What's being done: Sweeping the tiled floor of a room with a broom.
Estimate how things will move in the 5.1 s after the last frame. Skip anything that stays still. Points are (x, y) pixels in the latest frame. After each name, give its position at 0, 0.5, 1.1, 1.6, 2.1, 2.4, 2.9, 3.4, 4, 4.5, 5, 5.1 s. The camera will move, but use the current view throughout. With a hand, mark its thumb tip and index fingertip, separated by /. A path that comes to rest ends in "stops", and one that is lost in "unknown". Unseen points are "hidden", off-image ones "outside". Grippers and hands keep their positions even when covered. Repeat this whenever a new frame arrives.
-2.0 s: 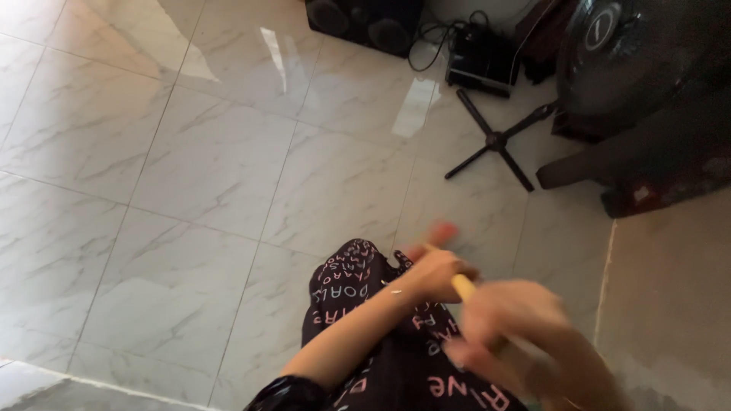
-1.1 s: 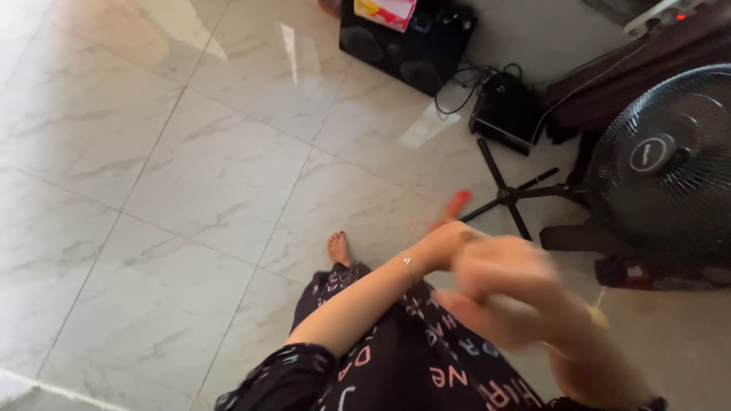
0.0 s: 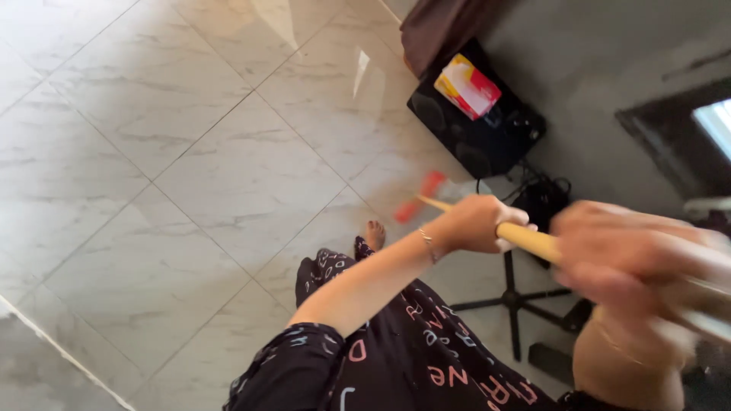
broom with yellow handle and red head: (505, 231) (372, 110) (419, 146) (273, 144) (211, 300) (221, 396) (118, 256) outside outside outside outside outside
left hand: (508, 241)/(524, 230) (415, 139)/(420, 131) (427, 133)/(417, 150) (322, 141)/(320, 147) (262, 240)/(256, 254) (257, 350)/(254, 351) (199, 219)/(196, 234) (68, 205)/(72, 229) (108, 168)/(106, 182) (39, 153)/(35, 160) (15, 317)/(9, 326) (14, 286)/(10, 293)
right hand: (596, 270)/(593, 281) (457, 134)/(470, 145) (564, 120)/(540, 82) (328, 232)/(344, 213) outside/(197, 358) (163, 391)/(177, 382) (119, 406)/(133, 369) outside outside outside outside outside

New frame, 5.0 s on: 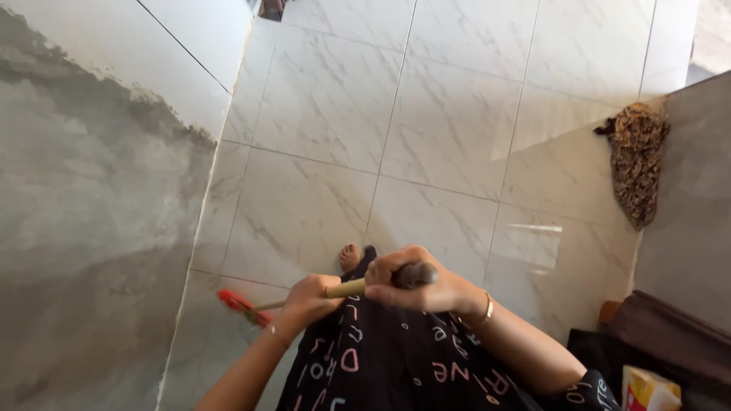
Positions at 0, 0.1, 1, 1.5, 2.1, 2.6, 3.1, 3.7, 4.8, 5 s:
broom with yellow handle and red head: (331, 291) (351, 261) (458, 73) (457, 53) outside outside outside outside outside outside
left hand: (351, 290)/(340, 288) (370, 270)/(361, 268) (462, 107)/(449, 113) (459, 104)/(455, 101) (456, 14)/(443, 19) (360, 51)/(359, 48) outside outside outside outside
right hand: (379, 295)/(400, 295) (407, 268)/(429, 273) (593, 48)/(624, 45) outside outside outside outside outside outside outside

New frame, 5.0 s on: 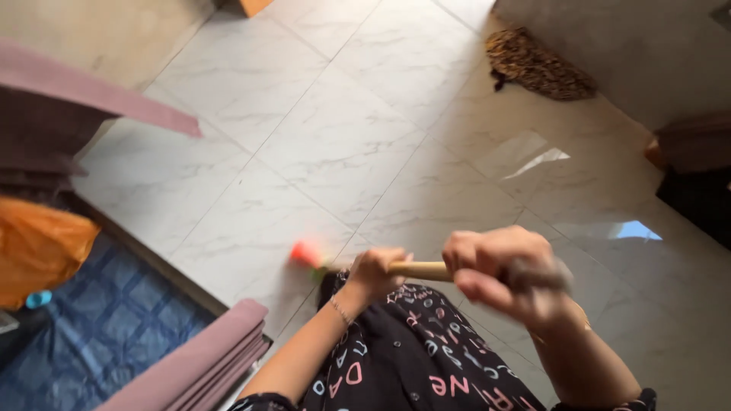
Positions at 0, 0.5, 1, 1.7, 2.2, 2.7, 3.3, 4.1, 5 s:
broom with yellow handle and red head: (395, 268) (429, 201) (500, 260) (632, 338) (647, 331) (558, 96) (667, 122) outside outside
left hand: (407, 258)/(397, 262) (439, 198)/(428, 200) (488, 258)/(480, 263) (593, 344)/(608, 337) (597, 340)/(603, 340) (559, 146)/(555, 144) (633, 182)/(641, 180) (700, 72)/(708, 64) outside
right hand: (445, 275)/(487, 284) (435, 325)/(461, 319) (576, 327)/(631, 330) outside outside (649, 174)/(668, 181) outside outside outside

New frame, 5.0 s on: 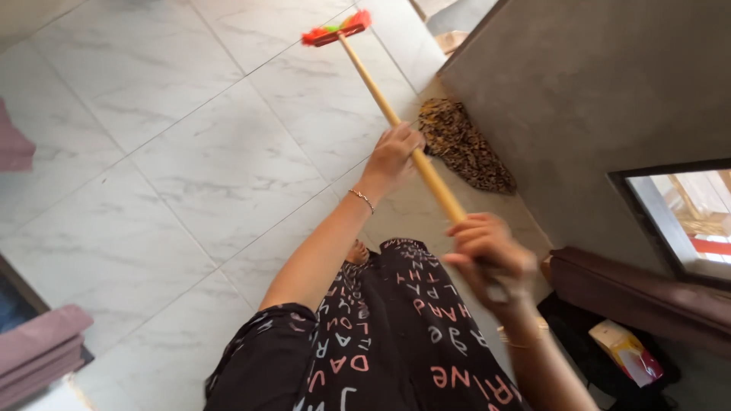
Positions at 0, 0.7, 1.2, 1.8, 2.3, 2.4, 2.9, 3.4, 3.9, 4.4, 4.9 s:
broom with yellow handle and red head: (397, 126) (279, 313) (262, 221) (41, 388) (66, 283) (82, 238) outside outside outside outside outside
left hand: (423, 160)/(417, 152) (302, 302)/(293, 309) (306, 202)/(298, 211) (141, 343)/(132, 359) (189, 236)/(183, 254) (180, 208)/(173, 221) (18, 205)/(9, 210) (91, 165)/(76, 184) (85, 143)/(77, 146) outside (19, 119)/(17, 127)
right hand: (445, 257)/(463, 257) (305, 307)/(326, 301) (225, 349)/(241, 339) outside outside outside outside outside outside outside outside

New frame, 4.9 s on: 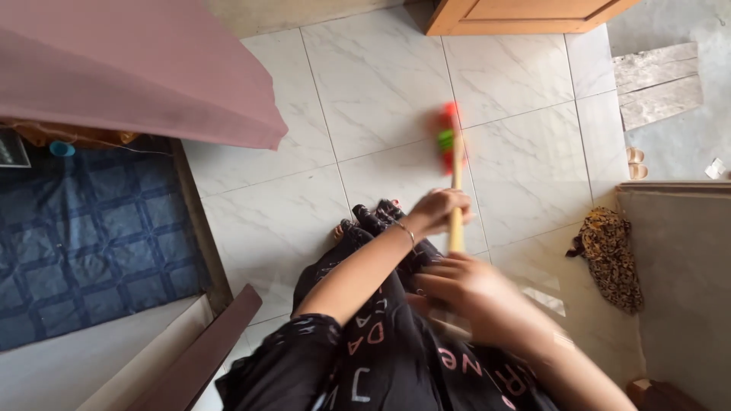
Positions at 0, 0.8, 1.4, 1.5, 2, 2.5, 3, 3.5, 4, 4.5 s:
broom with yellow handle and red head: (456, 215) (331, 154) (429, 70) (415, 41) outside (423, 31) (437, 40) (526, 87) (619, 39) (596, 9)
left hand: (471, 214)/(464, 218) (342, 163)/(333, 175) (448, 119)/(440, 112) (441, 95)/(432, 91) (271, 60)/(264, 59) (445, 79)/(435, 78) (414, 110)/(411, 101) (490, 135)/(472, 126) (567, 94)/(560, 82) (532, 68)/(525, 62)
right hand: (424, 305)/(433, 304) (407, 153)/(424, 151) (358, 118)/(370, 107) (339, 80)/(366, 65) outside (353, 50)/(380, 42) outside/(577, 25) (627, 39)/(657, 70) (631, 22)/(662, 44) outside

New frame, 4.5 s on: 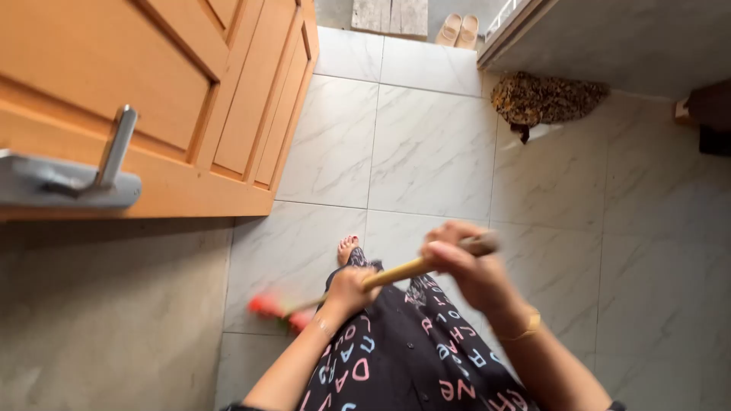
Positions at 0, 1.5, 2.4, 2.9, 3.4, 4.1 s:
broom with yellow handle and red head: (372, 280) (383, 167) (568, 362) (488, 163) (649, 216) (530, 24)
left hand: (382, 279)/(375, 284) (392, 156)/(377, 166) (550, 388)/(554, 382) (475, 189)/(471, 185) (613, 260)/(623, 253) (515, 76)/(515, 71)
right hand: (436, 249)/(456, 262) (389, 221)/(421, 229) (569, 358)/(594, 373) (515, 255)/(529, 265) outside (560, 82)/(574, 88)

